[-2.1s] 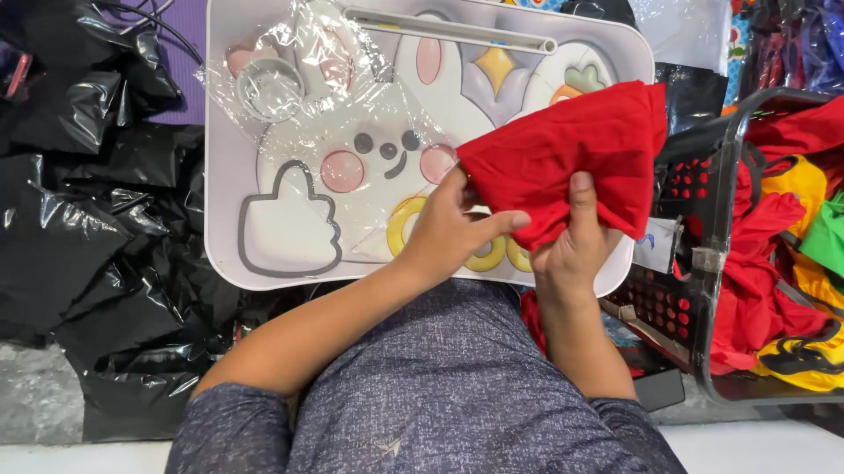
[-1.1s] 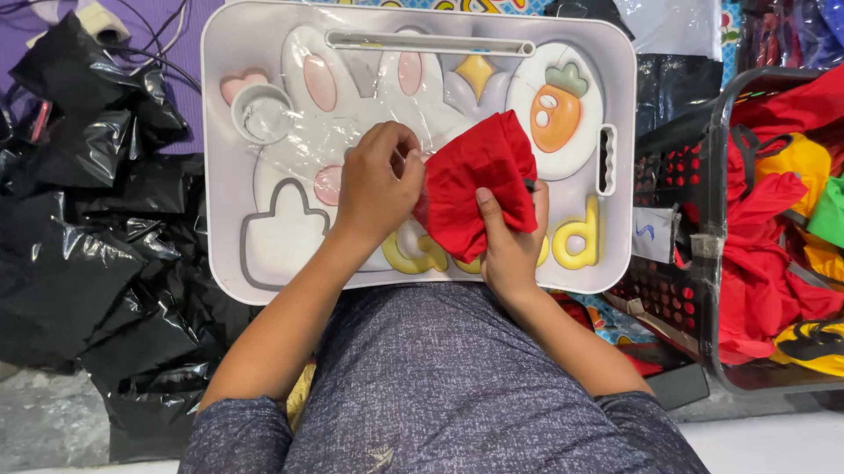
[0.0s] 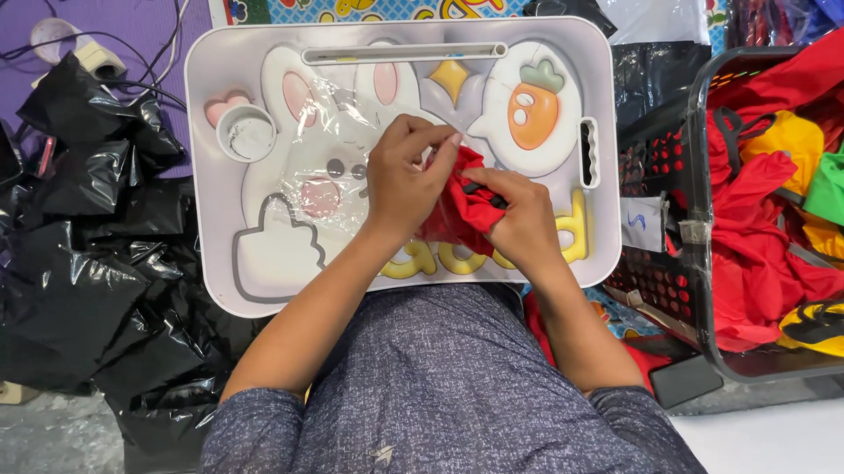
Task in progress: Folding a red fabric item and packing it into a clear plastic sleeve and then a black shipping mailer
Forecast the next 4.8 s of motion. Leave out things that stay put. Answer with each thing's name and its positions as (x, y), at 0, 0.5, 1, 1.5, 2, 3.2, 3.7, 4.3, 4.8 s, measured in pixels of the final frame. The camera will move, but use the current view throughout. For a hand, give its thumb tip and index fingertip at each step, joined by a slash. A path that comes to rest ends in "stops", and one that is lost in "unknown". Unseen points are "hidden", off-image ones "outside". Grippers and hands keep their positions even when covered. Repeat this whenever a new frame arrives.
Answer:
red fabric item with black trim: (464, 200) (450, 166) (447, 135) (444, 125) (450, 121) (457, 104) (473, 130) (387, 177) (357, 129)
clear plastic sleeve: (363, 151) (403, 113) (436, 115) (426, 116) (444, 124) (457, 126) (480, 155) (423, 190) (402, 119)
left hand: (451, 137)/(452, 135) (401, 166)/(323, 146) (439, 171)/(425, 136) (441, 189)/(447, 154) (439, 199)/(448, 162) (461, 195)/(450, 138) (395, 213)/(407, 127) (383, 179)/(376, 133) (330, 131)/(309, 105)
right hand: (462, 201)/(466, 176) (460, 169)/(480, 141) (469, 163)/(484, 137) (484, 161)/(471, 132) (497, 153)/(478, 127) (471, 151)/(482, 141) (484, 181)/(501, 169) (475, 213)/(463, 187) (584, 150)/(574, 135)

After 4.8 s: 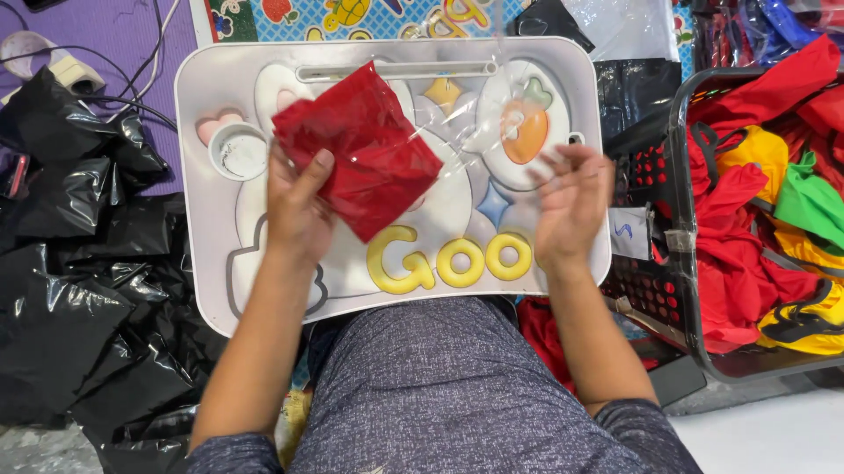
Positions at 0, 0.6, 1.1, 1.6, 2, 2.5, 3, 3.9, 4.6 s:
red fabric item with black trim: (359, 149) (425, 214) (420, 219) (420, 219) (420, 219) (420, 219) (423, 227) (427, 151) (419, 145)
clear plastic sleeve: (402, 138) (421, 173) (415, 165) (415, 165) (415, 165) (415, 165) (420, 175) (427, 141) (419, 138)
left hand: (333, 151)/(310, 125) (370, 221)/(353, 195) (425, 240)/(427, 186) (426, 240)/(421, 184) (426, 240)/(421, 184) (425, 240)/(421, 186) (414, 260)/(412, 201) (383, 166)/(372, 145) (369, 156)/(346, 127)
right hand: (579, 167)/(568, 152) (464, 204)/(495, 160) (420, 250)/(428, 190) (418, 250)/(423, 189) (418, 250)/(422, 190) (434, 283)/(429, 202) (445, 274)/(438, 216) (469, 165)/(477, 138) (470, 149)/(495, 117)

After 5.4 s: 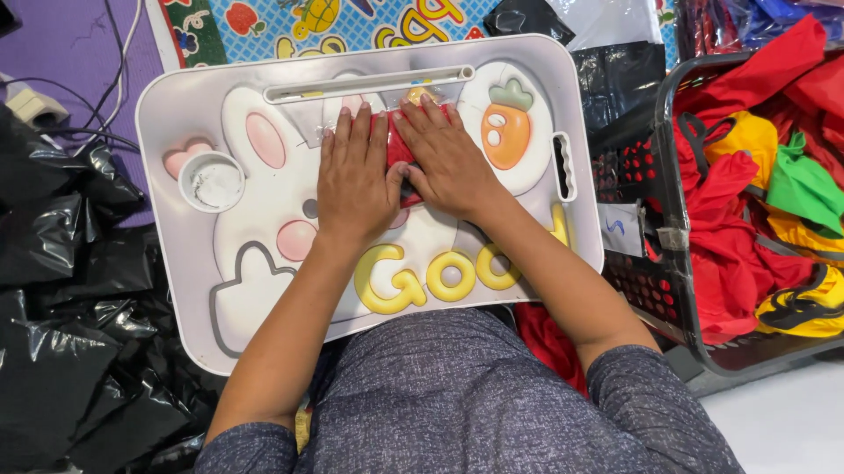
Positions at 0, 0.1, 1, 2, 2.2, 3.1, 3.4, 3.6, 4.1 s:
red fabric item with black trim: (400, 155) (400, 155) (400, 155) (400, 155) (400, 155) (400, 155) (403, 158) (402, 163) (453, 176)
clear plastic sleeve: (398, 147) (398, 147) (398, 147) (398, 147) (398, 147) (398, 147) (404, 154) (402, 158) (453, 170)
black shipping mailer: (618, 82) (618, 82) (618, 82) (615, 81) (628, 65) (298, 166) (267, 191) (262, 191) (253, 195)
left hand: (406, 162)/(384, 115) (406, 161)/(384, 115) (392, 170)/(388, 123) (397, 164)/(389, 134) (400, 166)/(389, 134) (289, 234)/(238, 196) (280, 254)/(229, 228) (291, 262)/(247, 237) (429, 220)/(366, 146)
right hand: (397, 167)/(392, 115) (397, 168)/(393, 116) (471, 91)/(466, 43) (584, 79)/(596, 76) (616, 42)/(636, 32) (380, 232)/(366, 220) (425, 151)/(473, 124) (418, 164)/(456, 136) (476, 189)/(526, 140)

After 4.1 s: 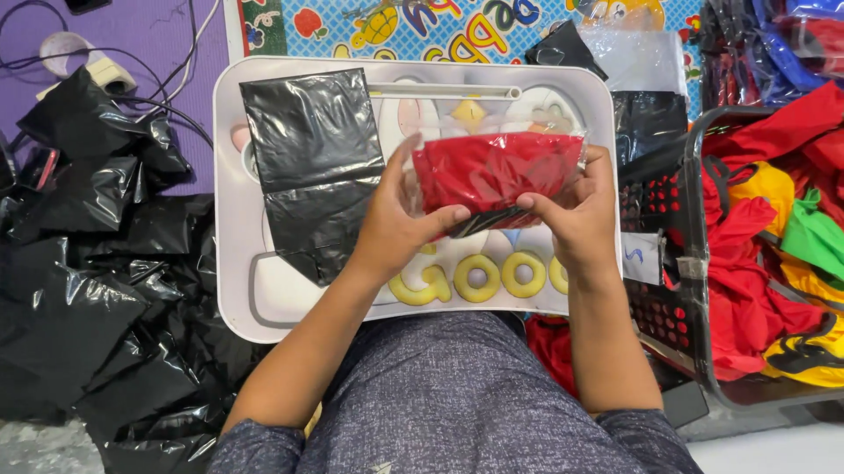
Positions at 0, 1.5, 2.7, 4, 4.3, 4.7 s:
red fabric item with black trim: (496, 176) (490, 228) (463, 242) (459, 221) (458, 211) (449, 205)
clear plastic sleeve: (497, 171) (491, 219) (465, 238) (460, 218) (459, 210) (450, 204)
black shipping mailer: (316, 169) (324, 158) (378, 159) (369, 156) (356, 149) (353, 142)
left hand: (471, 213)/(421, 141) (364, 210)/(362, 207) (411, 234)/(424, 219) (402, 247)/(379, 223) (399, 229)/(359, 219) (385, 227)/(379, 224)
right hand: (516, 191)/(566, 153) (501, 225)/(512, 201) (468, 232)/(481, 204) (469, 205)/(486, 185) (432, 224)/(477, 180) (428, 209)/(468, 177)

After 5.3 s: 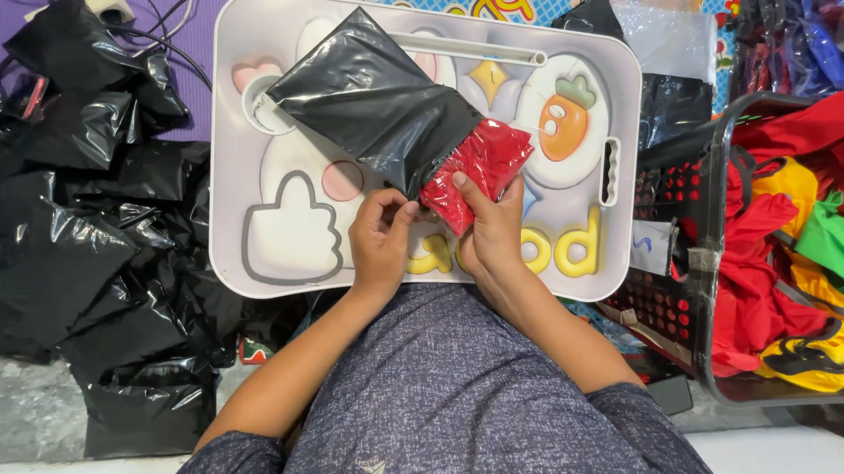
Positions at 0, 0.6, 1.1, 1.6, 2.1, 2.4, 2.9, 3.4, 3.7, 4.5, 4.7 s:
red fabric item with black trim: (475, 169) (484, 160) (463, 169) (469, 171) (476, 172) (483, 165) (509, 182) (517, 178) (513, 159) (502, 160) (510, 153)
clear plastic sleeve: (476, 167) (486, 158) (464, 168) (470, 171) (477, 172) (485, 165) (509, 182) (517, 178) (513, 159) (502, 160) (510, 153)
black shipping mailer: (376, 103) (387, 102) (343, 90) (380, 115) (391, 95) (410, 109) (407, 95) (472, 51) (450, 53) (440, 60) (462, 74)
left hand: (411, 199)/(406, 204) (426, 200)/(414, 198) (428, 179)/(415, 157) (443, 190)/(433, 166) (448, 173)/(446, 151) (461, 179)/(456, 160) (532, 195)/(528, 125) (499, 170)/(474, 141) (483, 151)/(462, 132) (476, 133)/(472, 116) (493, 147)/(485, 132)
right hand: (454, 169)/(496, 151) (461, 158)/(498, 146) (453, 181)/(472, 154) (455, 176)/(471, 162) (461, 172)/(478, 155) (466, 166)/(475, 151) (501, 193)/(503, 192) (518, 169)/(525, 162) (496, 148)/(511, 135) (513, 151)/(519, 121) (512, 146)/(517, 117)

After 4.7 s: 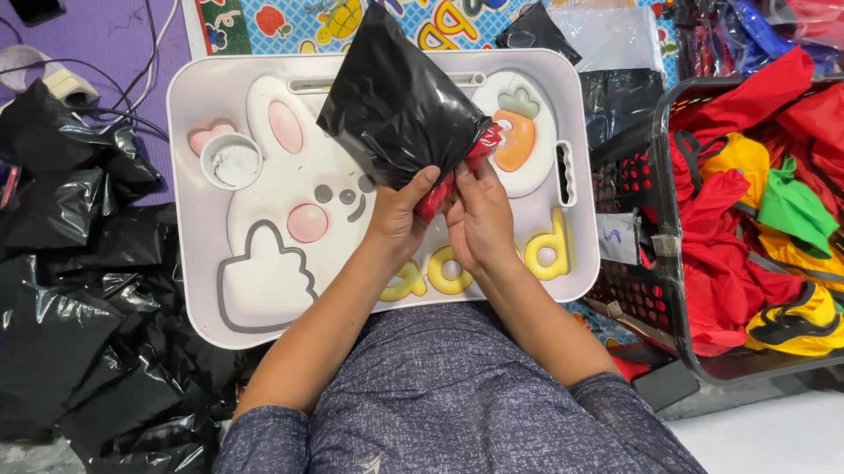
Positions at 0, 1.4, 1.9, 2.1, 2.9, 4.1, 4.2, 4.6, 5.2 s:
black shipping mailer: (400, 103) (435, 95) (431, 113) (423, 123) (436, 134) (425, 233) (419, 231) (390, 196) (388, 154)
left hand: (440, 166)/(432, 153) (429, 175)/(439, 175) (435, 161)/(432, 146) (421, 156)/(416, 132) (402, 154)/(398, 128) (395, 240)/(391, 196) (392, 237)/(389, 197) (353, 203)/(345, 165) (330, 198)/(334, 185)
right hand: (458, 163)/(460, 134) (474, 224)/(476, 224) (494, 250)/(495, 246) (502, 255)/(503, 249) (506, 262)/(505, 251) (464, 212)/(459, 187) (466, 216)/(460, 189) (487, 207)/(481, 179) (505, 120)/(525, 107)

